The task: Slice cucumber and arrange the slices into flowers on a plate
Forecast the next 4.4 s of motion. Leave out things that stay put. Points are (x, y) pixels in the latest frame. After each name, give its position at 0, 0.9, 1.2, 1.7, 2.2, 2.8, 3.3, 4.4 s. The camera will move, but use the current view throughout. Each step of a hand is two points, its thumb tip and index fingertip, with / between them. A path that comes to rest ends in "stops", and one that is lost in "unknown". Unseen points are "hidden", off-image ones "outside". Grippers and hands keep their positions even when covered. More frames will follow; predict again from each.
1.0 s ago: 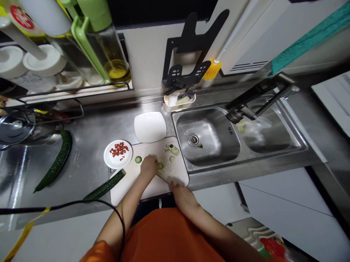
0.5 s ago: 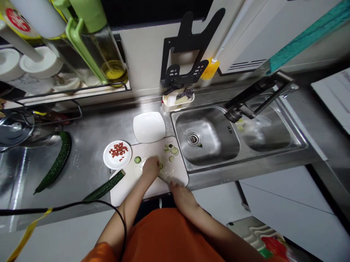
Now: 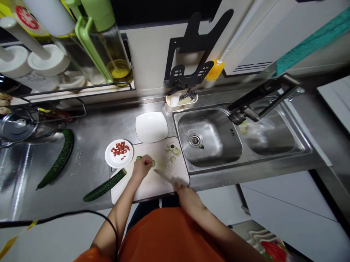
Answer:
kitchen knife with black handle: (168, 178) (165, 176) (165, 176) (164, 176) (164, 176) (163, 176) (168, 179) (177, 157)
small cucumber slice: (153, 164) (151, 166) (151, 166) (151, 167) (145, 164) hidden hidden hidden
left hand: (152, 163)/(152, 164) (147, 167)/(149, 167) (147, 167)/(149, 166) (147, 167)/(149, 167) (143, 164)/(144, 166) (135, 161)/(137, 160) (137, 162)/(139, 158) (139, 161)/(138, 158)
right hand: (185, 192)/(177, 188) (178, 189)/(172, 185) (178, 188)/(172, 185) (176, 189)/(170, 185) (185, 193)/(176, 189) (185, 192)/(176, 186) (180, 193)/(172, 183) (179, 173)/(176, 162)

